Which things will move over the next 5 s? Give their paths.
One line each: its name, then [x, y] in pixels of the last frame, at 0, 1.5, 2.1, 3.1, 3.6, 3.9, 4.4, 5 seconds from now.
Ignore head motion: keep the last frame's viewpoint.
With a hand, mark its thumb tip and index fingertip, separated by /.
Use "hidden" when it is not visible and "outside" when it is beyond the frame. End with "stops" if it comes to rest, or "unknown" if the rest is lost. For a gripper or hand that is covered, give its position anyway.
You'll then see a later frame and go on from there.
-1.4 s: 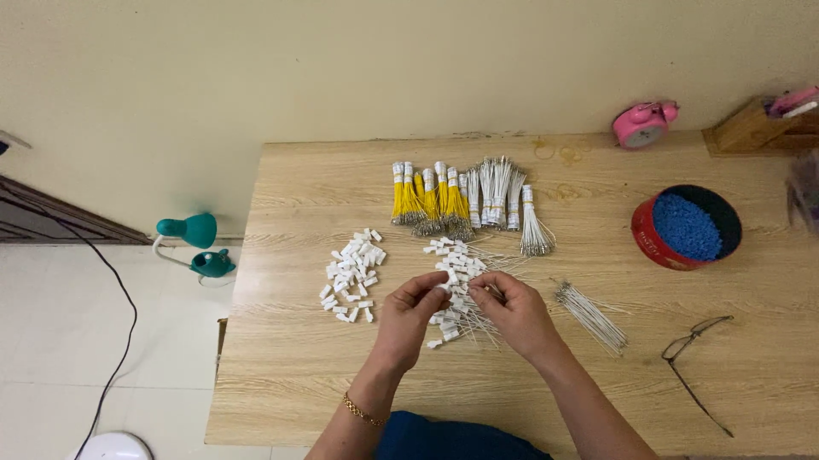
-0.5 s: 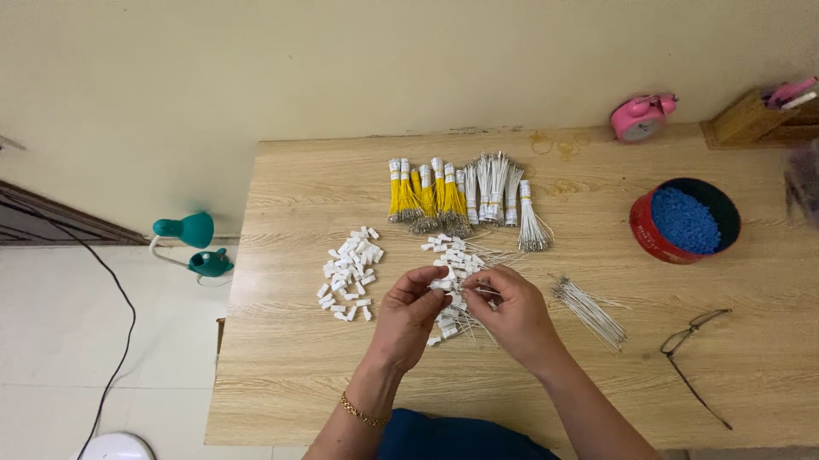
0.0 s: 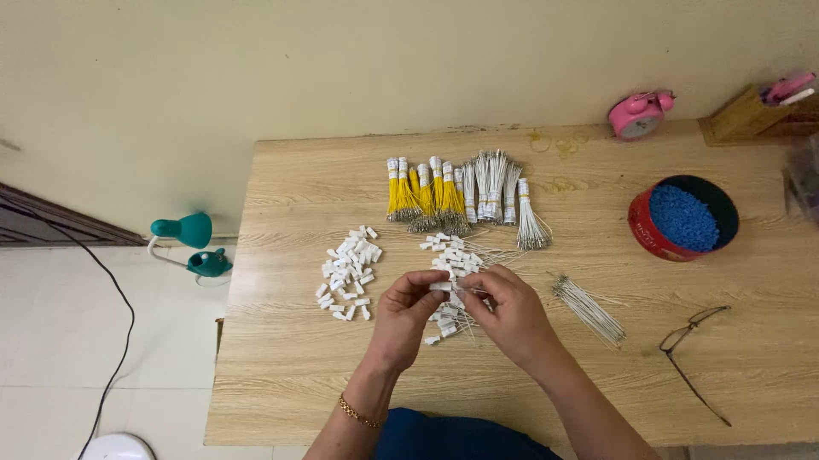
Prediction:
small white plastic connector: [365, 313] hidden hidden [440, 284] [444, 286] [448, 290] [445, 291] hidden
small bunch of white wires: [480, 293] [477, 287] [475, 290] [483, 287] [480, 291] [478, 294] [472, 297] [466, 304]
left hand: [440, 294]/[443, 278] [373, 314]/[367, 305] [448, 290]/[451, 290] [431, 288]/[438, 276] [433, 289]/[443, 279] [436, 292]/[446, 284] [434, 293]/[443, 285] [399, 297]/[393, 284]

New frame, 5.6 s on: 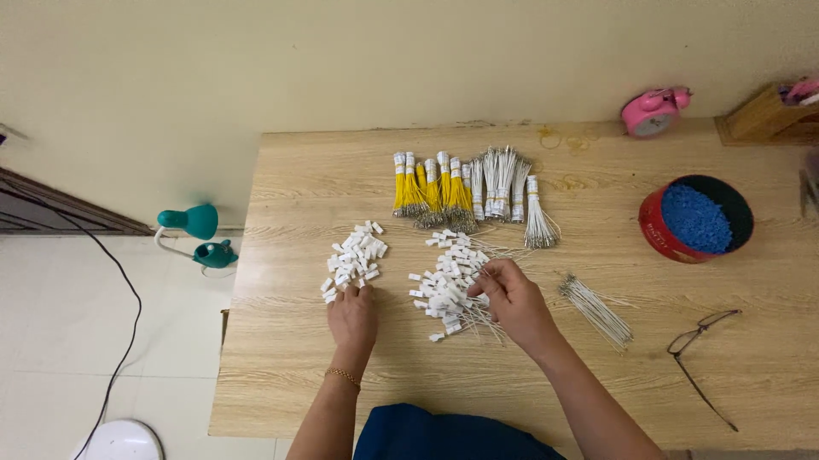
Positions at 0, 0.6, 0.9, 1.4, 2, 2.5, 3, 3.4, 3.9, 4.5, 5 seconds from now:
small white plastic connector: hidden [439, 267] [448, 269] [453, 276] [454, 277] hidden hidden hidden hidden hidden hidden
small white plastic connector: hidden hidden hidden hidden hidden hidden [374, 301] [449, 282] [445, 281] [447, 281] [454, 285]
small bunch of white wires: [489, 280] [488, 282] [488, 285] [486, 286] [479, 286] [475, 300] [480, 290] [486, 285] [487, 289] stops
left hand: [367, 297]/[367, 294] [435, 271]/[438, 267] [436, 270]/[440, 264] [438, 272]/[443, 271] [443, 276]/[447, 280] [400, 295]/[382, 284] [381, 298]/[375, 295] [451, 291]/[453, 278] [439, 283]/[441, 269] stops
right hand: [480, 280]/[478, 277] [475, 287]/[472, 283] [470, 291]/[471, 286] [469, 290]/[473, 284] [465, 287]/[469, 284] [471, 298]/[465, 293] [468, 295]/[469, 292] [472, 288]/[472, 281] [472, 292]/[474, 287] [465, 295]/[466, 287] [468, 294]/[474, 288]

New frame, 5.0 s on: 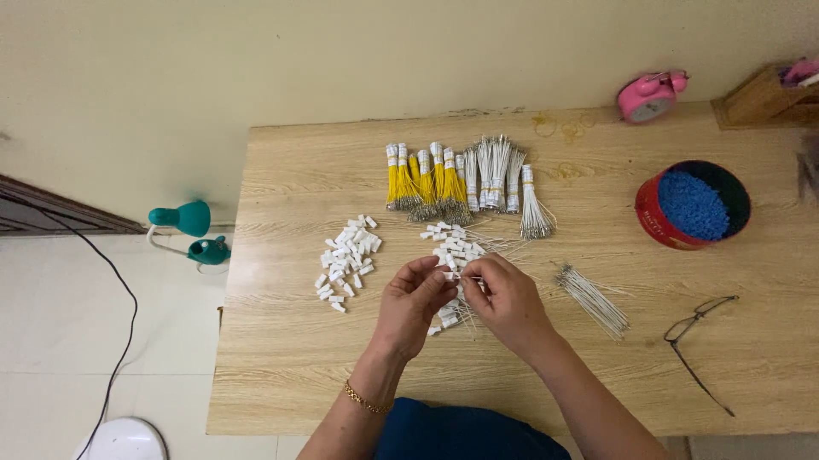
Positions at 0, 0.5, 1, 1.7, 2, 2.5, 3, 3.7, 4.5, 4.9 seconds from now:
small white plastic connector: hidden hidden hidden hidden [337, 289] [398, 269] [449, 274] stops
small bunch of white wires: hidden hidden hidden hidden [576, 283] [575, 261] [493, 279] [484, 280] [481, 284] [477, 282]
left hand: [438, 276]/[436, 262] [438, 277]/[441, 267] [433, 284]/[428, 274] [348, 301]/[330, 292] [347, 294]/[333, 283] [401, 277]/[398, 262] [448, 278]/[453, 268] [451, 280]/[454, 282] [441, 276]/[444, 270] [436, 273]/[439, 269]
right hand: [463, 284]/[469, 278] [457, 288]/[463, 281] [465, 288]/[468, 284] [571, 289]/[585, 274] [582, 282]/[590, 282] [564, 258]/[566, 256] [477, 283]/[477, 283] [469, 285]/[467, 286] [464, 289]/[471, 282] [466, 288]/[474, 280]

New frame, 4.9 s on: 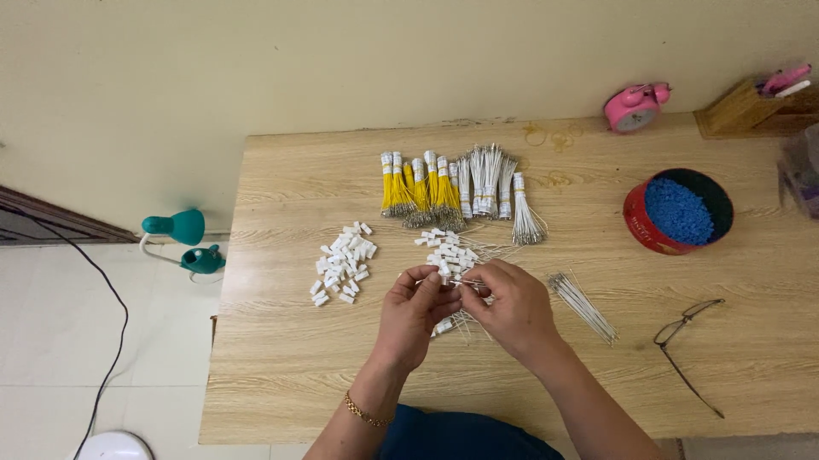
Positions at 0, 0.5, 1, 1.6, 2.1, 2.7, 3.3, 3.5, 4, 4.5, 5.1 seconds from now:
small white plastic connector: hidden hidden hidden hidden hidden [450, 281] [451, 284] [466, 286] [513, 299] [506, 291] hidden
small bunch of white wires: [472, 284] [471, 285] [472, 288] [461, 293] [481, 275] [476, 286] [495, 289] [524, 292] [572, 312] [556, 297] [492, 281]
left hand: [432, 276]/[434, 272] [434, 278]/[438, 274] [435, 279]/[437, 280] [407, 285]/[391, 278] [353, 308]/[340, 300] [441, 286]/[446, 276] [448, 290]/[443, 271] [462, 293]/[457, 273] [508, 308]/[502, 284] [504, 300]/[498, 278] [416, 273]/[400, 265]
right hand: [462, 289]/[469, 281] [457, 291]/[462, 283] [461, 294]/[465, 288] [456, 295]/[454, 291] [472, 280]/[478, 271] [462, 290]/[461, 287] [481, 296]/[480, 286] [511, 300]/[515, 290] [560, 316]/[566, 305] [545, 303]/[547, 293] [486, 283]/[481, 276]

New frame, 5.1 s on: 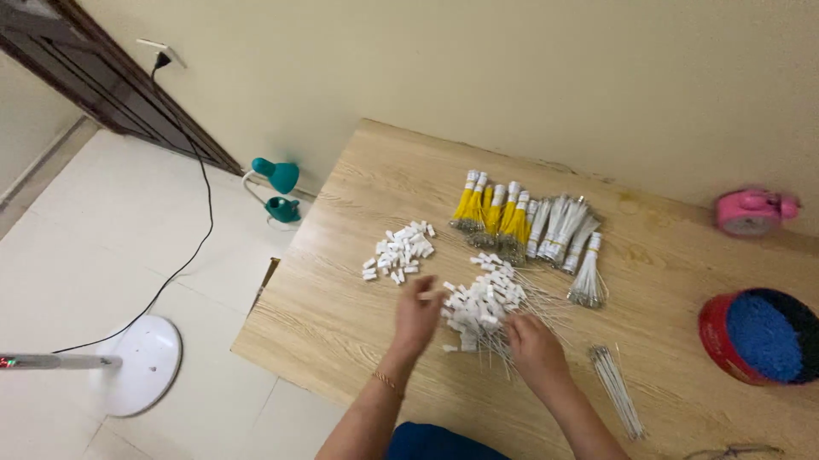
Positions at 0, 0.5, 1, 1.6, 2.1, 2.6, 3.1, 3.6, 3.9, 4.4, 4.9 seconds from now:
small white plastic connector: hidden hidden [488, 267] [513, 312] [508, 319] [508, 328] [507, 321] [520, 318] [487, 313] [451, 318] [469, 330]
small bunch of white wires: [514, 327] [538, 310] [578, 293] [560, 330] [561, 347] [560, 354] [553, 339] [554, 338] hidden hidden hidden
left hand: [444, 292]/[433, 278] [401, 286]/[392, 279] [486, 275]/[490, 264] [520, 326]/[531, 295] [506, 329]/[524, 302] [504, 333]/[514, 321] [505, 328]/[514, 314] [519, 324]/[529, 313] [486, 319]/[492, 310] [443, 328]/[451, 306] [465, 331]/[471, 327]
right hand: [507, 326]/[505, 319] [531, 313]/[536, 305] [564, 302]/[561, 290] [551, 337]/[554, 323] [552, 355]/[558, 343] [550, 356]/[560, 349] [552, 346]/[557, 331] [542, 340]/[553, 335] [506, 323]/[514, 326] [594, 350]/[609, 343] [609, 369]/[621, 371]

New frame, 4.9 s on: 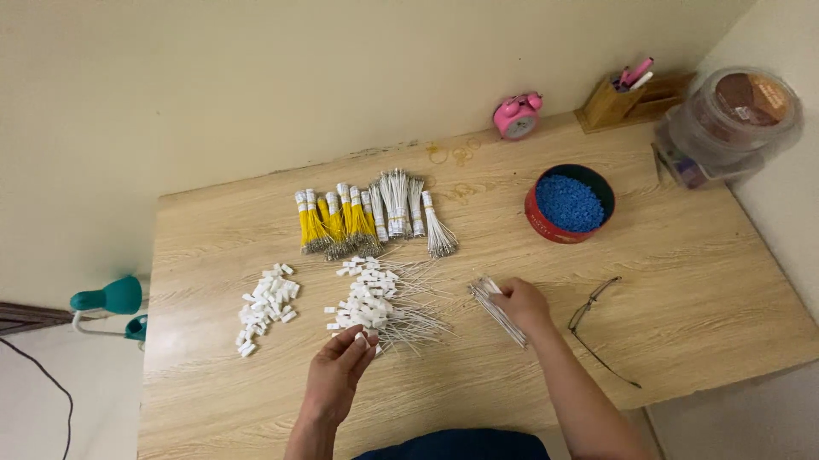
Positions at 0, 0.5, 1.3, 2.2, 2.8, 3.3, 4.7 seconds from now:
small white plastic connector: [361, 336] [365, 339] [350, 301] [341, 313] [346, 312] [354, 312] hidden
small bunch of white wires: [495, 289] [513, 272] [410, 286] [390, 305] [375, 316] [381, 312] [428, 270]
left hand: [357, 340]/[363, 332] [364, 343]/[365, 333] [356, 307]/[354, 289] [335, 316]/[337, 298] [330, 319]/[334, 304] [338, 317]/[341, 306] [258, 363]/[246, 358]
right hand: [491, 297]/[501, 293] [510, 276]/[512, 275] [407, 298]/[410, 297] [374, 320]/[374, 301] [369, 330]/[371, 311] [373, 326]/[373, 312] [421, 283]/[424, 279]

